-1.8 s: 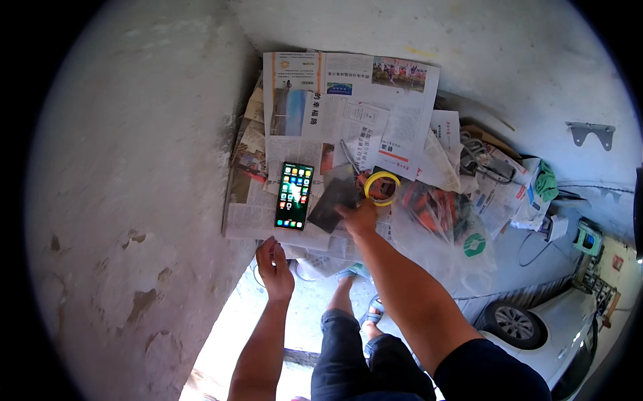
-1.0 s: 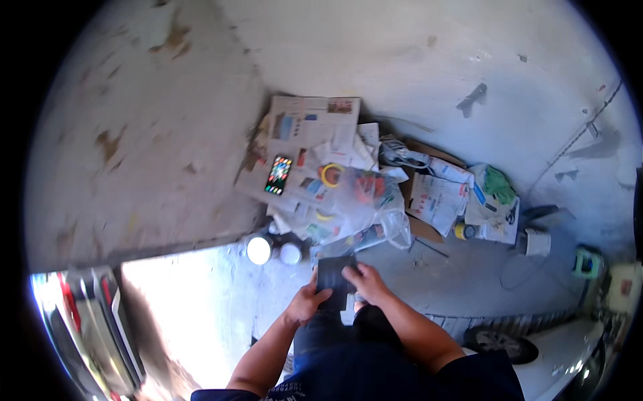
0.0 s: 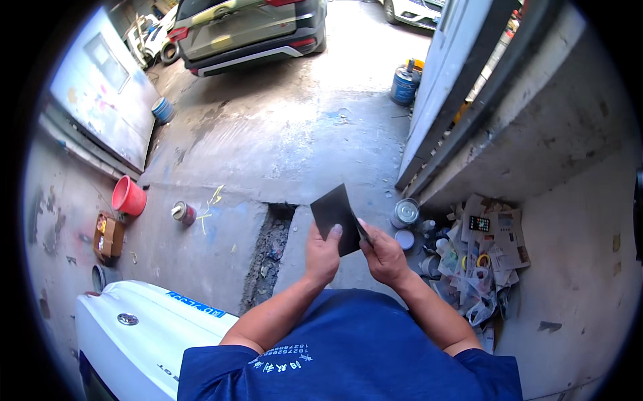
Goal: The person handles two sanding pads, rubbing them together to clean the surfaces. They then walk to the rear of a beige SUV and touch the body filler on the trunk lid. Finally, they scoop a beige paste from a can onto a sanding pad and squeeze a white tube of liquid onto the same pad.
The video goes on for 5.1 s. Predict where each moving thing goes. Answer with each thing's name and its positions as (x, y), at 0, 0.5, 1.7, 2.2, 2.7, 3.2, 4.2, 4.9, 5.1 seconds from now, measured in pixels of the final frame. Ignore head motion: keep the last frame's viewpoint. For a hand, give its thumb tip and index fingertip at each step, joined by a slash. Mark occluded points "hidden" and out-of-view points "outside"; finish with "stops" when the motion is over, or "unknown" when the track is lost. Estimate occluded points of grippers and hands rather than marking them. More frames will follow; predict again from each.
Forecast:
dark rectangular sanding pad: (337, 218) (240, 214) (199, 191) (152, 212) (146, 206) (151, 188) (157, 198) stops
grey sanding pad with yellow smear: (364, 233) (279, 234) (232, 189) (184, 218) (168, 208) (169, 187) (169, 194) (162, 189) (164, 190)
left hand: (338, 226)/(337, 213) (239, 219)/(244, 205) (200, 198)/(202, 189) (148, 225)/(159, 209) (138, 230)/(153, 205) (139, 207)/(156, 189) (151, 209)/(162, 194) stops
right hand: (364, 243)/(361, 221) (287, 232)/(284, 225) (235, 182)/(224, 181) (182, 212)/(175, 210) (166, 202)/(160, 207) (165, 178)/(159, 184) (164, 189)/(158, 194) (157, 184)/(153, 190) (159, 183)/(155, 189)

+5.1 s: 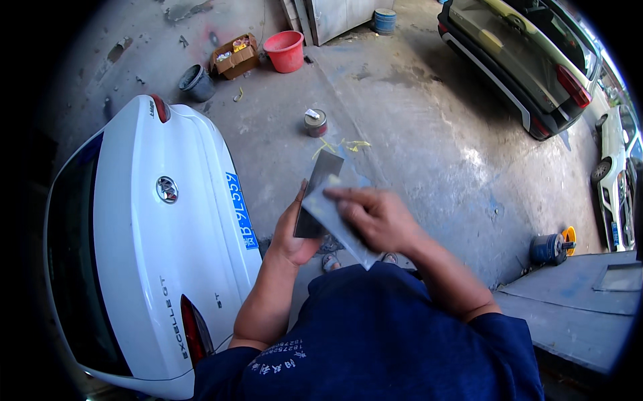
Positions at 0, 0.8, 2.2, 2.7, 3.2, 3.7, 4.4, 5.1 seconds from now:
dark rectangular sanding pad: (318, 186) (317, 199) (318, 185) (299, 181) (280, 185) (284, 183) (296, 182) (293, 179)
grey sanding pad with yellow smear: (342, 221) (349, 211) (363, 213) (344, 244) (341, 231) (338, 238) (331, 234) (322, 216)
left hand: (299, 182)/(328, 184) (300, 189)/(328, 193) (314, 190)/(293, 168) (297, 201)/(283, 157) (287, 218)/(266, 167) (286, 214)/(270, 164) (280, 202)/(287, 160) (262, 210)/(298, 168)
right hand: (345, 206)/(331, 192) (356, 210)/(338, 194) (367, 198)/(354, 182) (347, 233)/(334, 217) (339, 220)/(321, 209) (339, 218)/(324, 204) (334, 216)/(317, 201) (327, 202)/(309, 186)

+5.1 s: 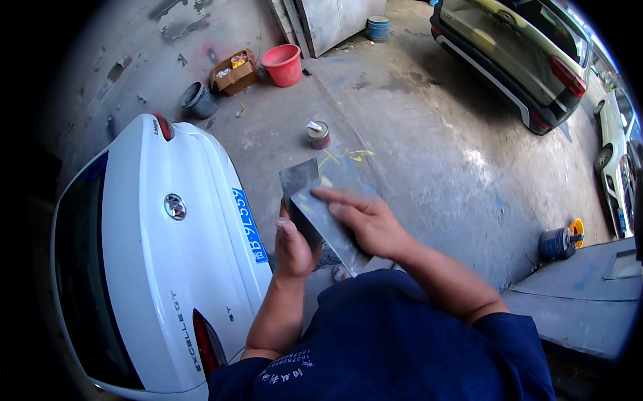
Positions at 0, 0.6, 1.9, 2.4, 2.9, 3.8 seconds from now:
dark rectangular sanding pad: (299, 190) (304, 208) (311, 187) (308, 213) (305, 217) (282, 187)
grey sanding pad with yellow smear: (330, 225) (340, 205) (333, 225) (332, 214) (337, 195) (323, 233)
left hand: (270, 222)/(304, 180) (291, 212)/(308, 187) (301, 212)/(306, 185) (296, 207)/(303, 182) (288, 207)/(304, 188) (272, 183)/(283, 168)
right hand: (333, 211)/(315, 196) (354, 202)/(332, 183) (334, 209)/(319, 192) (335, 202)/(322, 187) (340, 190)/(331, 171) (329, 225)/(320, 207)

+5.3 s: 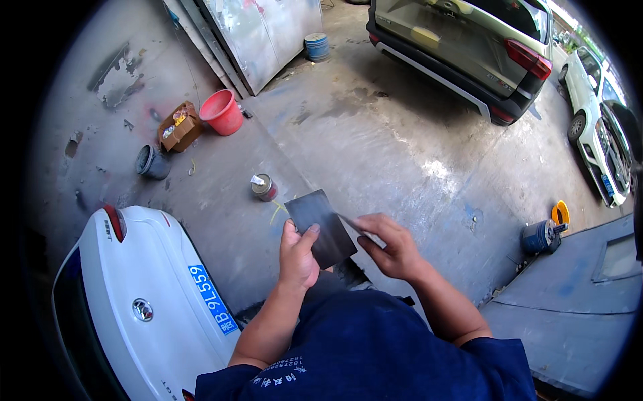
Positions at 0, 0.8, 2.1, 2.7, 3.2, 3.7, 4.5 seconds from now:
dark rectangular sanding pad: (320, 229) (290, 109) (348, 62) (365, 44) (396, 39) (414, 51) (437, 63)
grey sanding pad with yellow smear: (354, 227) (310, 143) (369, 58) (377, 48) (408, 47) (416, 54) hidden
left hand: (315, 224)/(309, 213) (288, 108)/(289, 102) (348, 56)/(344, 62) (368, 39)/(364, 43) (395, 36)/(395, 35) (410, 38)/(411, 39) (442, 17)/(449, 12)
right hand: (364, 239)/(356, 222) (302, 133)/(310, 138) (367, 56)/(371, 60) (376, 44)/(378, 48) (405, 46)/(408, 50) (416, 51)/(418, 55) (437, 63)/(436, 65)

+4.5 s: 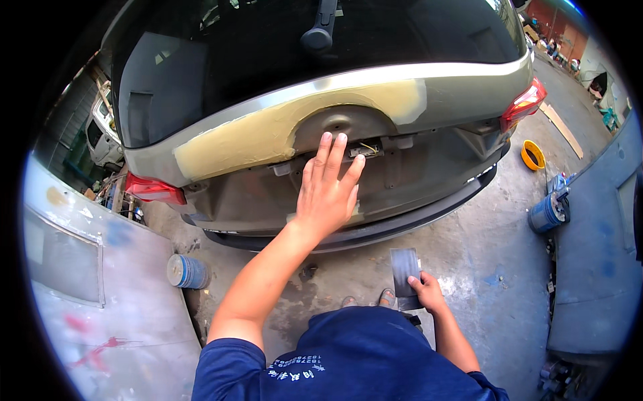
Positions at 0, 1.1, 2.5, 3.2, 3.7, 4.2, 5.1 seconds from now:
left hand: (351, 186)/(362, 158) (370, 160)/(388, 128) (351, 148)/(359, 110) (328, 163)/(330, 127) (307, 186)/(300, 153) (311, 185)/(302, 155) (320, 189)/(309, 159)

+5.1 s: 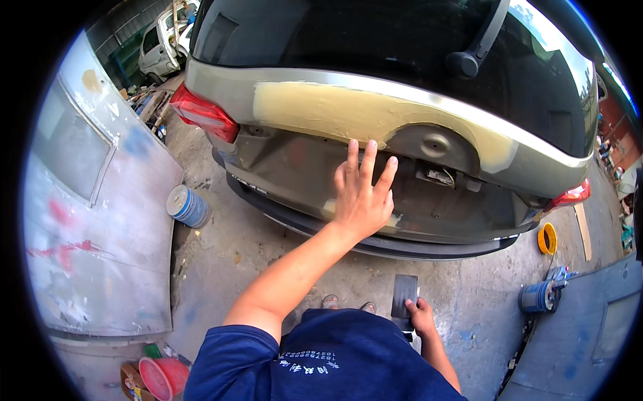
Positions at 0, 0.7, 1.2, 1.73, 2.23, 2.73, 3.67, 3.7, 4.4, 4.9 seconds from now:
dark rectangular sanding pad: (405, 296) (408, 298) (404, 296) (405, 298) (406, 299) (409, 300) (413, 299) (413, 299) (417, 300) (428, 306)
left hand: (385, 190)/(394, 160) (291, 140)/(299, 132) (304, 139)/(306, 126) (325, 143)/(317, 125) (338, 148)/(324, 131) (351, 153)/(327, 140) (367, 169)/(341, 144) (367, 168)/(342, 145) (346, 205)/(343, 208) (367, 240)/(361, 229)
right hand: (407, 301)/(406, 305) (410, 302)/(408, 304) (408, 301)/(405, 303) (408, 303)/(406, 306) (409, 305)/(408, 308) (412, 305)/(410, 307) (416, 304)/(415, 308) (417, 304)/(415, 307) (420, 306)/(418, 310) (430, 312)/(429, 315)

